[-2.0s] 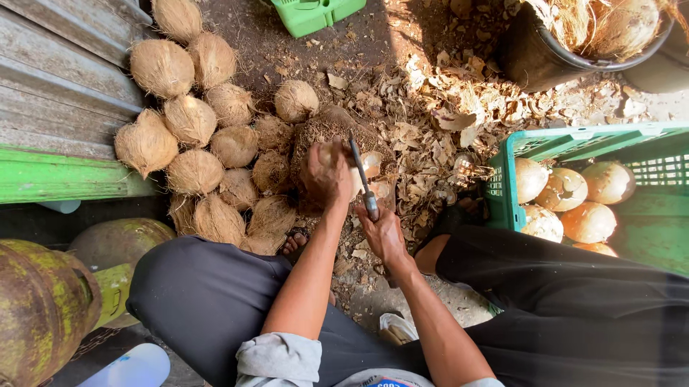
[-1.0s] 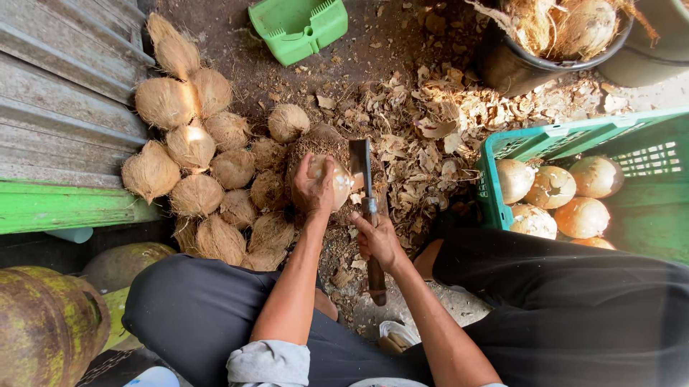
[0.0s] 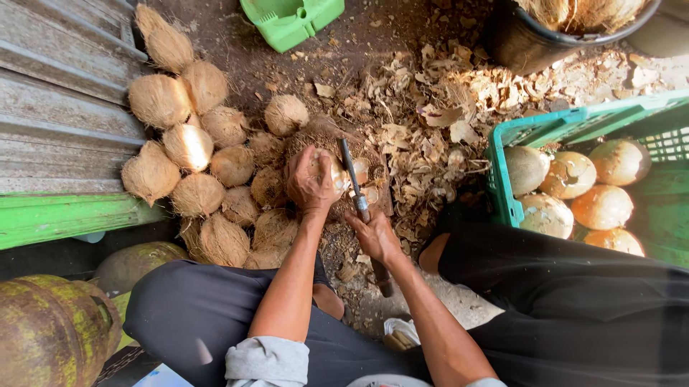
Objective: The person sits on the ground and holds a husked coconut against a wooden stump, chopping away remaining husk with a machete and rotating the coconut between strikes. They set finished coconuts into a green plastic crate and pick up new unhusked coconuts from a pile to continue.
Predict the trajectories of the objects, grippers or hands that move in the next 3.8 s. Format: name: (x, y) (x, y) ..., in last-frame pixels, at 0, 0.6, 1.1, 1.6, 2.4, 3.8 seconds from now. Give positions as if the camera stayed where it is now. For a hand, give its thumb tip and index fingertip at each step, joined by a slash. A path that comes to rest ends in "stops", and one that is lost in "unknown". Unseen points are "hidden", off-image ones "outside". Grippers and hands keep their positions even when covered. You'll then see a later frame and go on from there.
left hand: (324, 153)/(315, 147) (320, 153)/(318, 145) (318, 154)/(319, 149) (318, 153)/(320, 152) (323, 156)/(321, 148) (304, 153)/(302, 163)
right hand: (347, 213)/(358, 224) (353, 216)/(357, 225) (352, 215)/(358, 227) (353, 210)/(361, 221) (349, 214)/(356, 222) (361, 211)/(368, 219)

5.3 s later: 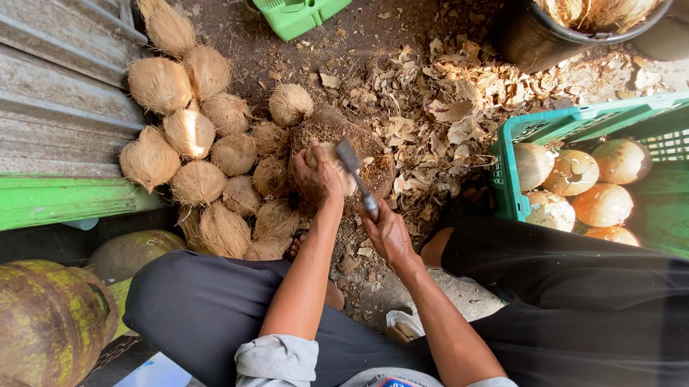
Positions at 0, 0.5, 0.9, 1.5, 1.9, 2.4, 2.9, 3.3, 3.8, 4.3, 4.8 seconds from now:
machete with wooden handle: (369, 203) (375, 191) (374, 190) (379, 188) (368, 189) (370, 185) (366, 189) (370, 196) (363, 197) (384, 182) (369, 199)
right hand: (364, 212)/(370, 215) (362, 199)/(372, 213) (358, 199)/(363, 209) (366, 196)/(372, 203) (356, 198)/(363, 211) (356, 194)/(362, 206) (355, 199)/(364, 215) (359, 201)/(368, 214) (351, 209)/(360, 221) (356, 195)/(364, 207) (352, 212)/(363, 216)

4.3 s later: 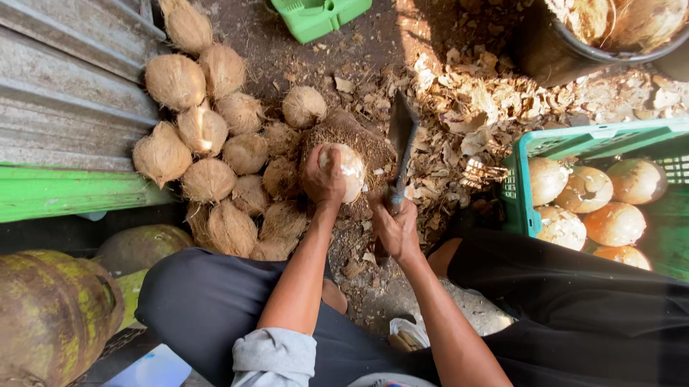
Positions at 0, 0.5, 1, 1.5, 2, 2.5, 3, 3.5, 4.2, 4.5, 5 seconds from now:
machete with wooden handle: (396, 191) (379, 207) (375, 206) (388, 204) (383, 210) (380, 210) (387, 205) (390, 200) (379, 199) stops
left hand: (332, 146)/(327, 146) (333, 148)/(327, 148) (336, 145)/(327, 142) (323, 140)/(331, 145) (331, 142)/(339, 150) (335, 143)/(341, 150) (334, 142)/(341, 148) (330, 144)/(339, 152) (331, 145)/(335, 147) stops
right hand: (368, 202)/(374, 214) (361, 219)/(372, 223) (358, 215)/(366, 223) (376, 214)/(383, 221) (375, 220)/(387, 227) (376, 216)/(388, 227) (381, 211)/(390, 228) (379, 211)/(382, 219) (369, 207)/(379, 222) (369, 210)/(380, 224) (369, 206)/(379, 217)

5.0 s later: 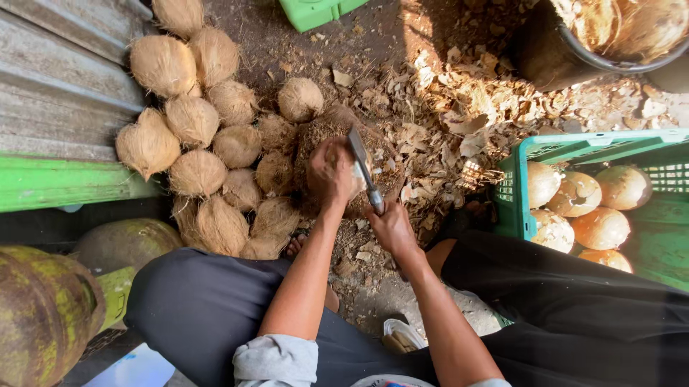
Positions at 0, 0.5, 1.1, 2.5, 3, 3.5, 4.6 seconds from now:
machete with wooden handle: (375, 198) (396, 198) (385, 202) (393, 188) (368, 181) (374, 167) (382, 182)
smooth shelled coconut: (340, 172) (344, 169) (345, 169) (312, 155) (164, 114) outside outside
left hand: (339, 143)/(335, 144) (344, 144)/(335, 139) (350, 146)/(338, 139) (288, 143)/(292, 126) (84, 114)/(104, 81) outside outside
right hand: (367, 207)/(377, 218) (377, 209)/(385, 213) (367, 210)/(377, 225) (380, 199)/(390, 209) (364, 202)/(376, 199) (375, 189)/(391, 187) (379, 204)/(397, 199)

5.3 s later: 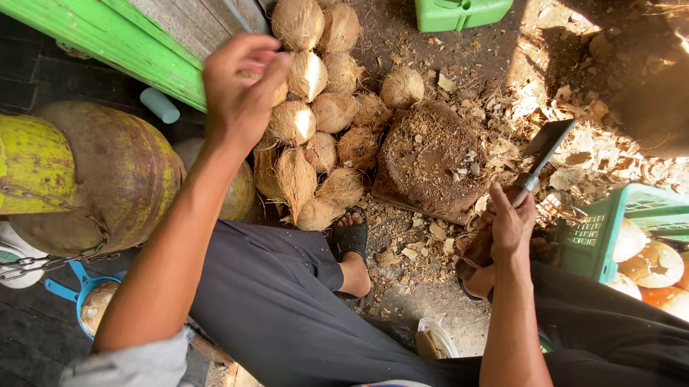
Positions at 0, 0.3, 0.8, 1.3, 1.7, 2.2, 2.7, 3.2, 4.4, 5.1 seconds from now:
machete with wooden handle: (526, 185) (451, 188) (437, 209) (425, 223) (422, 197) (457, 206) (378, 200) (386, 178) (512, 212) (494, 209)
hairy brown coconut: (403, 88) (403, 88) (403, 88) (398, 82) (387, 61) (397, 121) (360, 59) (365, 29) (437, 172) (432, 162)
left hand: (289, 61)/(282, 53) (353, 126)/(344, 120) (414, 94)/(381, 76) (418, 79)/(378, 52) (408, 54)/(362, 26) (420, 114)/(375, 78) (378, 37)/(340, 10) (382, 12)/outside (421, 199)/(472, 149) (442, 129)/(427, 140)
right hand: (490, 187)/(498, 197) (431, 188)/(441, 202) (412, 211)/(411, 220) (406, 222)/(405, 234) (414, 200)/(415, 213) (444, 208)/(449, 215) (367, 204)/(373, 210) (377, 189)/(384, 188) (493, 214)/(492, 221) (480, 211)/(479, 216)

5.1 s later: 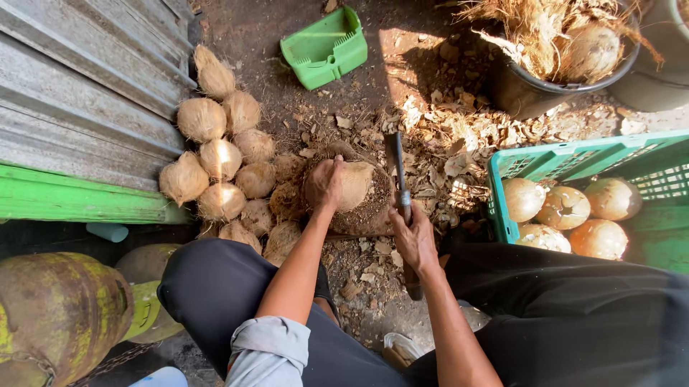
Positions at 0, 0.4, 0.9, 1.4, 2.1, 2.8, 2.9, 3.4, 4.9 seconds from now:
machete with wooden handle: (405, 203) (392, 222) (395, 213) (382, 223) (434, 184) (388, 213) (403, 190) (409, 184) (345, 159)
left hand: (340, 155)/(336, 167) (346, 155)/(342, 165) (348, 159)/(341, 165) (341, 173)/(328, 170) (338, 158)/(336, 172) (341, 171)/(337, 175) (340, 168)/(335, 176) (338, 159)/(331, 173) (336, 184)/(326, 167)
right hand: (393, 210)/(397, 214) (381, 219)/(389, 233) (385, 217)/(388, 230) (380, 236)/(375, 240) (398, 199)/(399, 215) (376, 220)/(386, 233) (386, 209)/(392, 223) (382, 206)/(388, 223) (371, 195)/(356, 197)

